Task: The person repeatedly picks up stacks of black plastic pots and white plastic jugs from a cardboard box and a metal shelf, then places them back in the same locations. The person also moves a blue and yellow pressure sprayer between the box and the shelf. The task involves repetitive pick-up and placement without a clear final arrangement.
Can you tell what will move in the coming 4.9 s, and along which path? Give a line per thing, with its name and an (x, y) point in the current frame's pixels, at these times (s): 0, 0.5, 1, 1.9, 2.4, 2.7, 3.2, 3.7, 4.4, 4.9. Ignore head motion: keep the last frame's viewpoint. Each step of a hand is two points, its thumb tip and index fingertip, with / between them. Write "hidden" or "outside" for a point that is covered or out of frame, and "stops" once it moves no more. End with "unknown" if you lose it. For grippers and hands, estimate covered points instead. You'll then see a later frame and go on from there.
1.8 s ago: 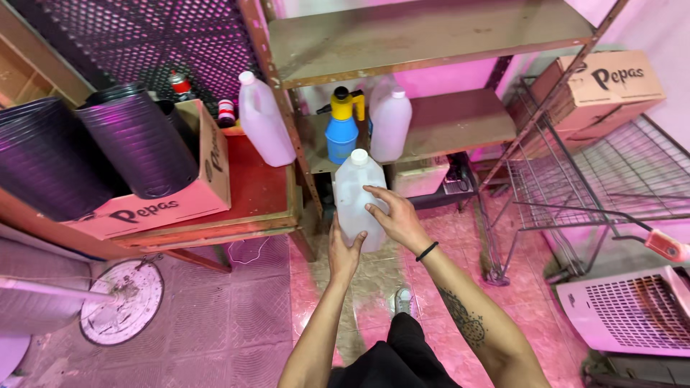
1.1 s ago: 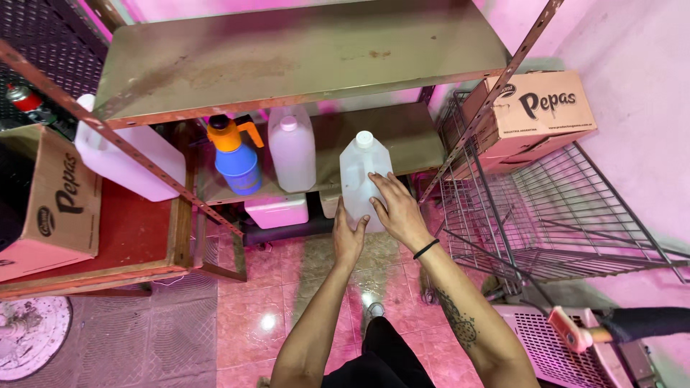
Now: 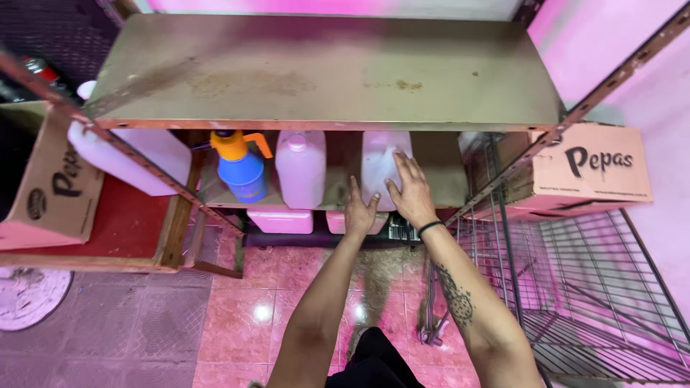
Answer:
translucent white plastic jug: (135, 154) (135, 154) (135, 154) (111, 148) (119, 145) (110, 150) (79, 215) (176, 291) (417, 254) (445, 198)
left hand: (379, 192)/(351, 173) (267, 253)/(260, 239) (130, 293)/(132, 274) (116, 203)/(107, 187) (108, 167)/(111, 157) (98, 173)/(101, 162) (84, 249)/(66, 227) (174, 318)/(160, 287) (396, 275)/(382, 246) (426, 221)/(411, 200)
right hand: (386, 180)/(392, 152) (331, 237)/(346, 206) (190, 292)/(208, 258) (103, 197)/(142, 168) (108, 174)/(151, 149) (123, 176)/(148, 152) (114, 238)/(128, 208) (203, 318)/(220, 287) (426, 284)/(448, 264) (454, 224)/(470, 205)

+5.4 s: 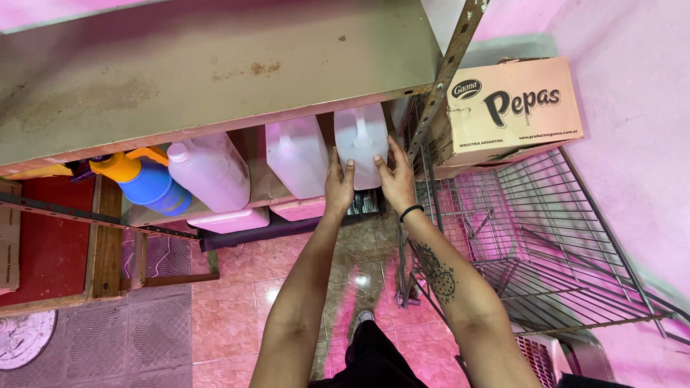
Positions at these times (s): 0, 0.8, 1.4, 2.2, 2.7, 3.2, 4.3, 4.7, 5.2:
left hand: (351, 160)/(335, 144) (328, 211)/(320, 188) (92, 347)/(81, 318) outside outside outside outside outside outside
right hand: (376, 156)/(390, 134) (355, 193)/(371, 169) (153, 313)/(156, 279) outside outside outside outside outside/(17, 123) outside/(20, 54)

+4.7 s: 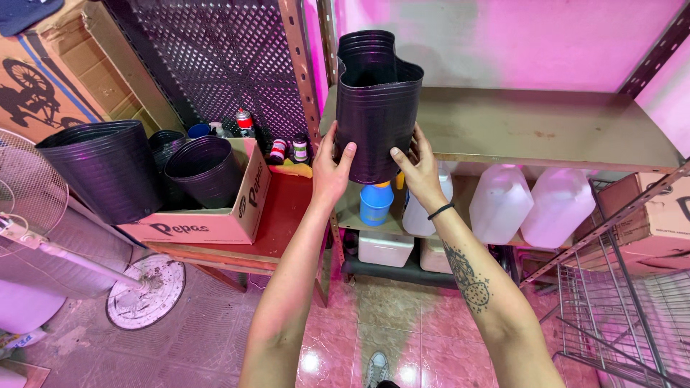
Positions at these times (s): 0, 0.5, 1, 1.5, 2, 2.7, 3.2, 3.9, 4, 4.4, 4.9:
dented black plastic pot: (376, 110) (370, 80) (364, 96) stops
wide black plastic pot: (106, 172) (106, 172) (106, 172) (106, 172) (106, 172) (106, 172) (102, 170) (112, 201) (141, 207) (281, 188) (437, 131)
left hand: (352, 143)/(335, 120) (351, 107)/(333, 90) (334, 166)/(317, 143) (187, 282)/(163, 263) (70, 303)/(51, 294) (63, 206)/(54, 204) (71, 205)/(61, 198) (110, 255)/(62, 238) (136, 261)/(86, 240) (272, 242)/(226, 206) (416, 179)/(382, 137)
right hand: (388, 148)/(412, 118) (383, 112)/(403, 89) (385, 159)/(400, 133) (269, 247)/(273, 215) (182, 261)/(191, 230) (146, 199)/(163, 179) (130, 198)/(152, 177) (177, 223)/(183, 191) (203, 228)/(208, 194) (329, 230)/(343, 185) (460, 175)/(480, 142)

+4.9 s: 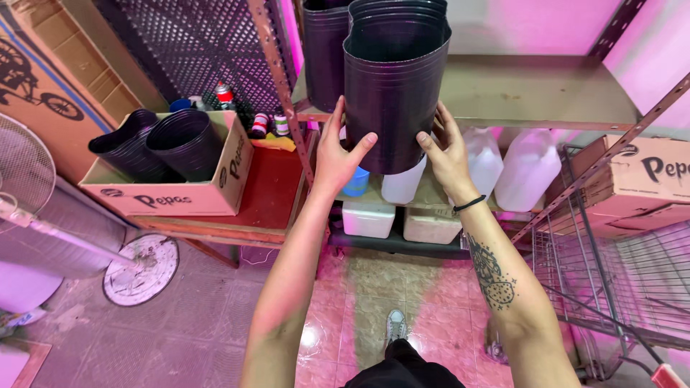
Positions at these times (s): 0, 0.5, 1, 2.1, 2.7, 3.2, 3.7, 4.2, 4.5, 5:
wide black plastic pot: (392, 86) (419, 58) (412, 46) (402, 66) stops
round ribbed black plastic pot: (187, 144) (187, 144) (187, 144) (187, 144) (187, 144) (188, 145) (190, 147) (168, 125) (133, 121) (190, 178)
left hand: (373, 134)/(340, 95) (403, 99)/(372, 69) (396, 87)/(366, 64) (243, 243)/(212, 226) (194, 211)/(168, 202) (185, 161)/(156, 160) (190, 164)/(153, 158) (178, 155)/(131, 147) (151, 152)/(79, 129) (201, 212)/(136, 189)
right hand: (417, 132)/(438, 99) (437, 96)/(454, 71) (430, 90)/(447, 67) (301, 224)/(301, 200) (231, 197)/(234, 175) (204, 151)/(203, 131) (202, 150)/(203, 145) (179, 122)/(181, 116) (150, 110)/(153, 101) (221, 179)/(239, 130)

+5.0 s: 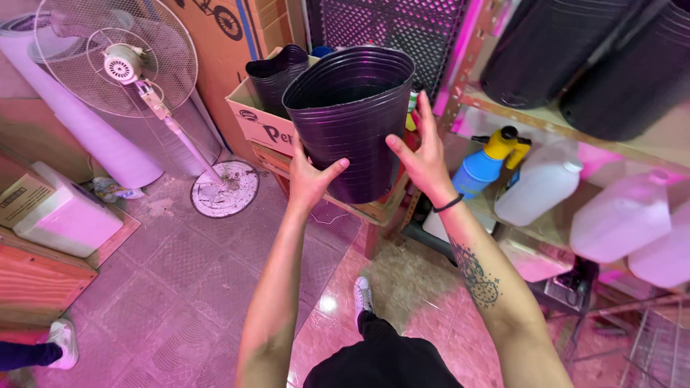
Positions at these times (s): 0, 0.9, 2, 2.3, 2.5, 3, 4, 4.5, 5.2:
round ribbed black plastic pot: (350, 124) outside outside outside outside stops
left hand: (355, 160)/(301, 117) (622, 213)/(609, 152) (685, 110)/(677, 61) (683, 131)/(677, 79) (659, 171)/(655, 117) (449, 214)/(432, 176) (283, 162)/(255, 143) (293, 98)/(260, 96) (283, 91)/(247, 90)
right hand: (387, 135)/(423, 91) outside outside outside outside (517, 215)/(534, 190) (328, 139)/(334, 117) (309, 96)/(319, 83) (285, 93)/(297, 78)

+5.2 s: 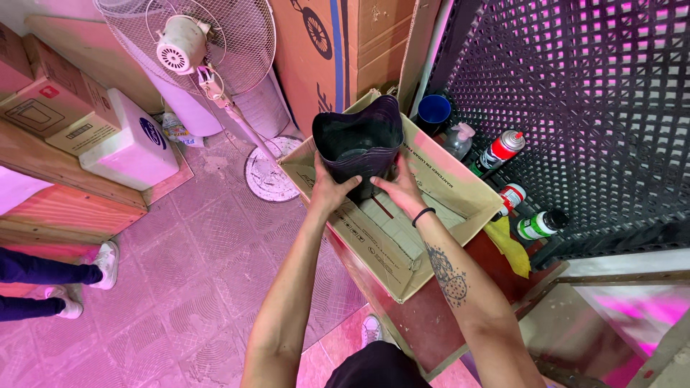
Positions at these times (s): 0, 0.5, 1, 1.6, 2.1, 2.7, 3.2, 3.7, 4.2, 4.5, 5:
crumpled black plastic pot: (359, 145) (384, 121) (466, 308) outside outside outside outside outside stops
left hand: (361, 177)/(317, 149) (337, 195)/(285, 149) outside/(313, 357) outside outside outside outside outside outside outside outside
right hand: (365, 176)/(391, 147) (415, 182)/(453, 137) outside outside unknown

